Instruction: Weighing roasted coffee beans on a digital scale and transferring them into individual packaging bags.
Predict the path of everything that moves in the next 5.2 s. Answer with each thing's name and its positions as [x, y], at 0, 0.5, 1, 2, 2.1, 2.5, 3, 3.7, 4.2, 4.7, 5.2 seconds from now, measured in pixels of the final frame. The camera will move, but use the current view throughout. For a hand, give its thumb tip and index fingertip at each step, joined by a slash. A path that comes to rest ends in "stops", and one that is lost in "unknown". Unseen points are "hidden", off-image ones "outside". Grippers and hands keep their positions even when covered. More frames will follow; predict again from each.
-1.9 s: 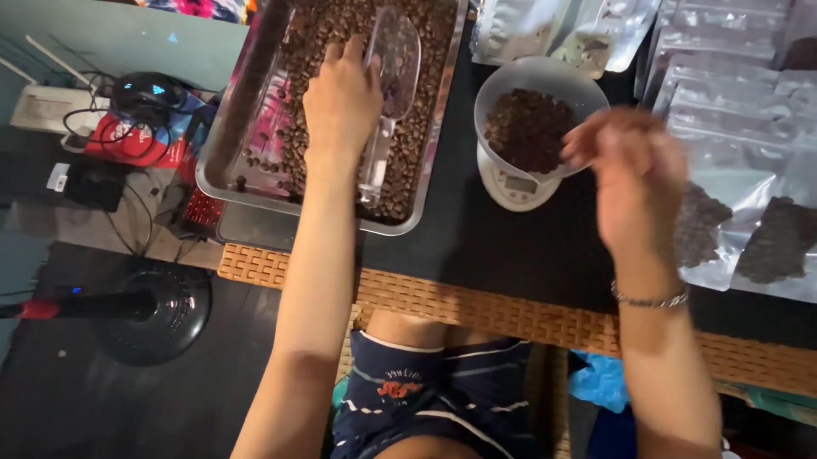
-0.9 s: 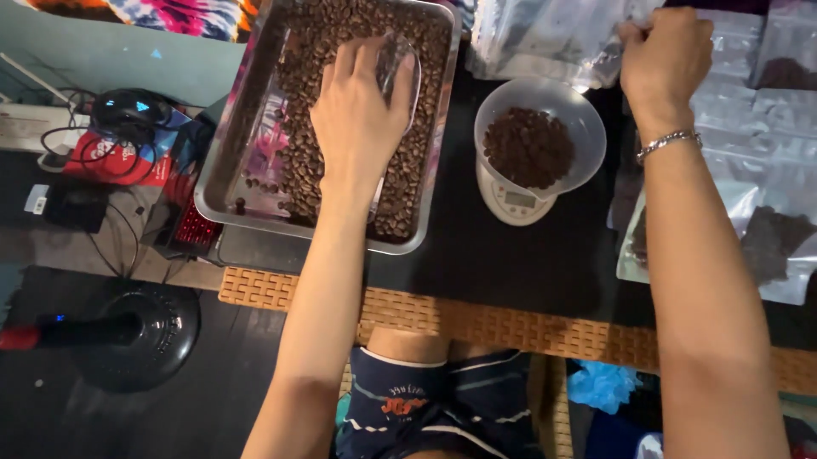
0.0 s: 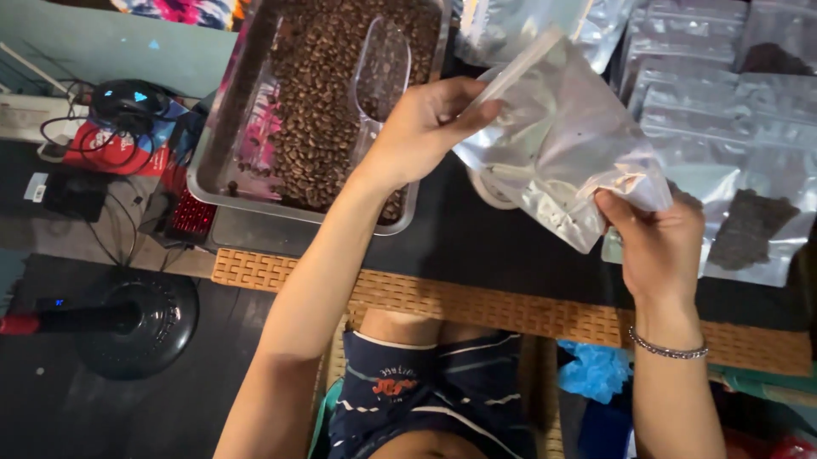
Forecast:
silver zip pouch with clear front: [562, 140] [560, 177] [534, 294] [521, 327] [516, 333] [481, 328] [500, 314] [501, 300] [511, 273] [513, 251] [525, 245]
translucent plastic weighing bowl: [525, 120] [525, 120] [525, 120] [525, 120] [525, 120] [525, 120] [525, 120] [525, 120] [528, 118] [544, 101] [565, 94]
left hand: [496, 108]/[506, 107] [479, 147]/[495, 147] [516, 259]/[522, 257] [508, 265]/[496, 260] [503, 261]/[492, 256] [501, 250]/[488, 246] [543, 257]/[544, 250] [512, 220]/[555, 246] [518, 197]/[554, 214] [510, 165]/[538, 184] [517, 166]/[579, 187]
right hand: [601, 192]/[611, 198] [604, 229]/[614, 197] [536, 277]/[552, 238] [528, 268]/[520, 273] [523, 271]/[513, 276] [503, 311]/[515, 319] [533, 265]/[551, 278] [547, 232]/[547, 286] [569, 117]/[569, 127] [600, 112]/[579, 110] [638, 107]/[614, 103]

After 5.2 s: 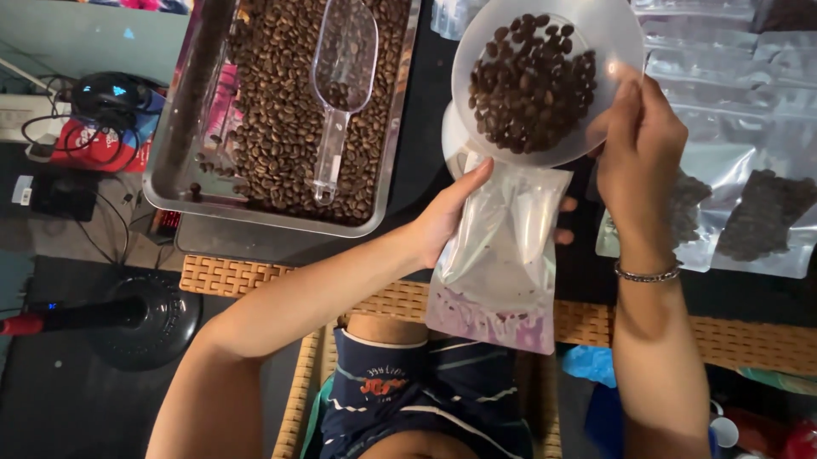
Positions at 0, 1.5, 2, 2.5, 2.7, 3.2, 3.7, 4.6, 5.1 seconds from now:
translucent plastic weighing bowl: [546, 74] [569, 77] [571, 81] [576, 84] [576, 84] [576, 86] [572, 88] [574, 92] [580, 107]
left hand: [490, 162]/[564, 183] [487, 170]/[526, 171] [487, 173]/[527, 178] [486, 173]/[526, 179] [489, 173]/[567, 182] [486, 174]/[526, 181] [488, 178]/[538, 192] [483, 176]/[523, 193] [483, 181]/[521, 194]
right hand: [632, 86]/[606, 80] [654, 109]/[660, 65] [656, 114]/[667, 70] [665, 118]/[673, 75] [663, 120]/[674, 76] [662, 124]/[671, 81] [656, 122]/[669, 80] [657, 131]/[670, 94] [670, 148]/[681, 114]

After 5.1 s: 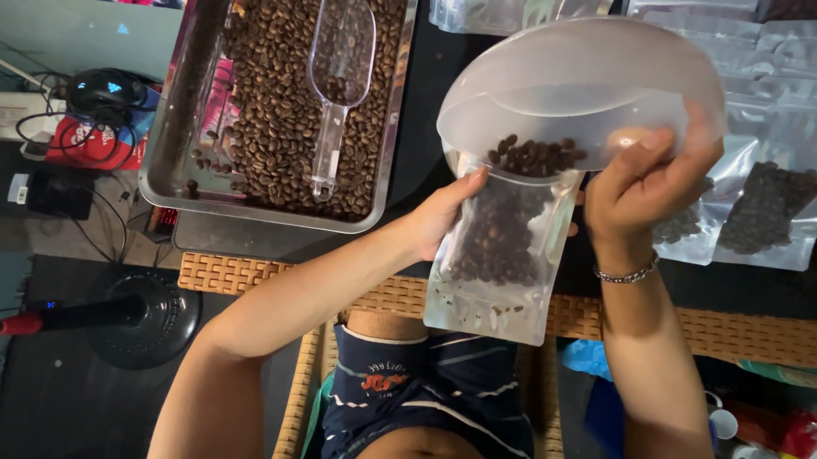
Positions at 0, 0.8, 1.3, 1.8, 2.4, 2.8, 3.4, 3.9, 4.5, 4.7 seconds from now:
silver zip pouch with clear front: [500, 250] [507, 245] [506, 248] [504, 243] [459, 152] [534, 114] [518, 122] [520, 136] [510, 160] [503, 181]
translucent plastic weighing bowl: [581, 97] [625, 69] [507, 87] [495, 94] [479, 86] stops
left hand: [482, 174]/[520, 186] [497, 166]/[524, 188] [507, 173]/[529, 191] [493, 164]/[519, 179] [398, 82]/[462, 77] [493, 164]/[493, 138] [487, 155]/[484, 142] [489, 157]/[486, 150] [464, 137]/[470, 155] [478, 137]/[481, 134]
right hand: [672, 138]/[684, 103] [680, 104]/[695, 64] [570, 107]/[558, 99] [568, 92]/[565, 97] [467, 202]/[487, 167] [519, 153]/[541, 120] [530, 131]/[536, 123] [514, 141]/[535, 141] [544, 122]/[539, 138] [531, 131]/[530, 147]

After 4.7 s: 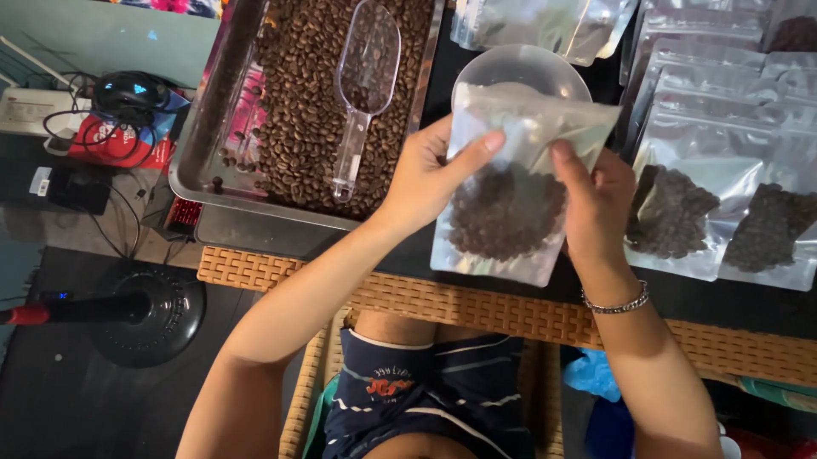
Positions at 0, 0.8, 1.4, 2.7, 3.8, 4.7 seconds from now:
silver zip pouch with clear front: [521, 185] [506, 187] [505, 187] [508, 189] [533, 119] [624, 151]
left hand: [500, 142]/[503, 140] [504, 137]/[499, 135] [514, 132]/[508, 130] [497, 131]/[499, 145] [510, 154]/[498, 147] [561, 176]/[569, 180]
right hand: [549, 138]/[547, 154] [545, 128]/[541, 139] [533, 126]/[539, 139] [560, 124]/[547, 155] [538, 146]/[554, 121] [685, 156]/[670, 150]

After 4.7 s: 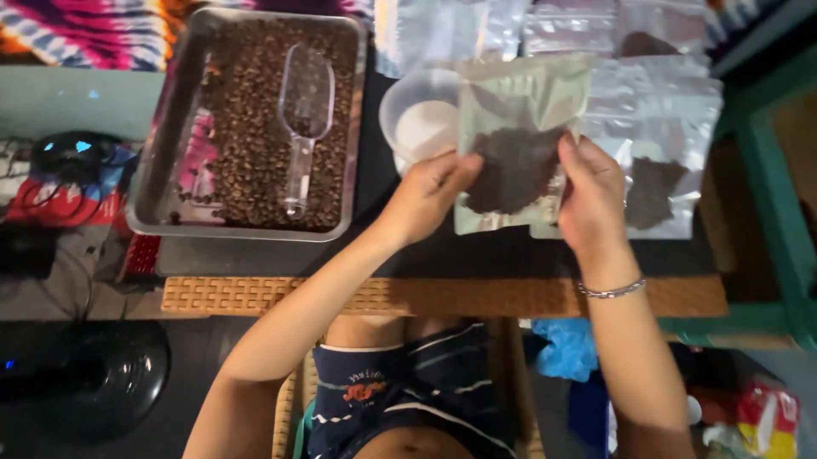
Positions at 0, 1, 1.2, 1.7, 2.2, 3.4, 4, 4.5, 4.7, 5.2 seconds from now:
silver zip pouch with clear front: [521, 144] [580, 161] [582, 160] [563, 175] stops
clear plastic scoop: [305, 115] [305, 115] [305, 115] [305, 115] [298, 117] [335, 143] [295, 183] [314, 118] [307, 116] [316, 107]
zip pouch filled with coffee beans: [661, 172] [665, 188] [666, 188] [647, 174] [639, 202] stops
left hand: [474, 169]/[483, 172] [637, 199]/[619, 177] [625, 203]/[608, 187] [380, 166]/[362, 170] [286, 177]/[264, 152] [240, 130]/[239, 113] [224, 137]/[232, 112] [220, 147]/[236, 117] stops
right hand: [562, 140]/[552, 138] [693, 196]/[732, 173] [699, 197]/[737, 181] [621, 178]/[657, 155] [415, 214]/[425, 194] [297, 130]/[302, 118] [269, 221]/[259, 198] [299, 160]/[287, 131] [269, 182]/[277, 131] [285, 148]/[289, 133]

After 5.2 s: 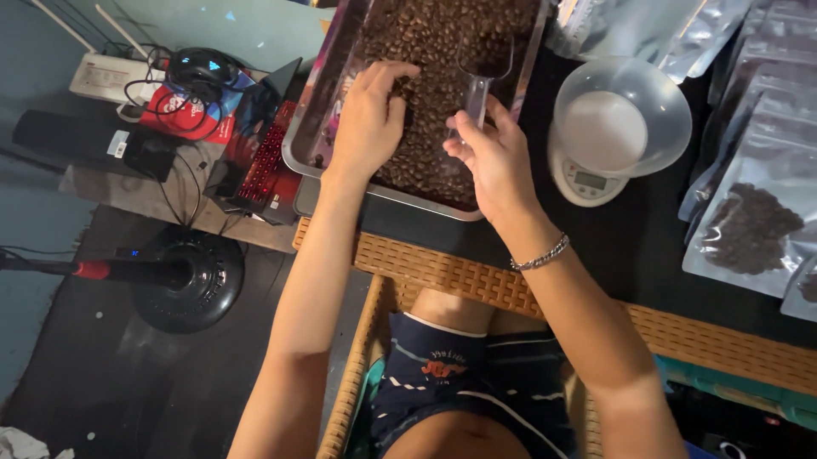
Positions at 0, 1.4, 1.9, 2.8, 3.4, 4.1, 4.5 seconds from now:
clear plastic scoop: [483, 74] [531, 117] [702, 76] [706, 114] [707, 121] [714, 122] [716, 124]
left hand: [388, 99]/[414, 71] [462, 74]/[482, 90] [616, 73]/[621, 50] [570, 108]/[560, 89] [575, 104]/[560, 83] stops
right hand: [458, 114]/[460, 98] [627, 206]/[602, 163] outside outside outside outside outside

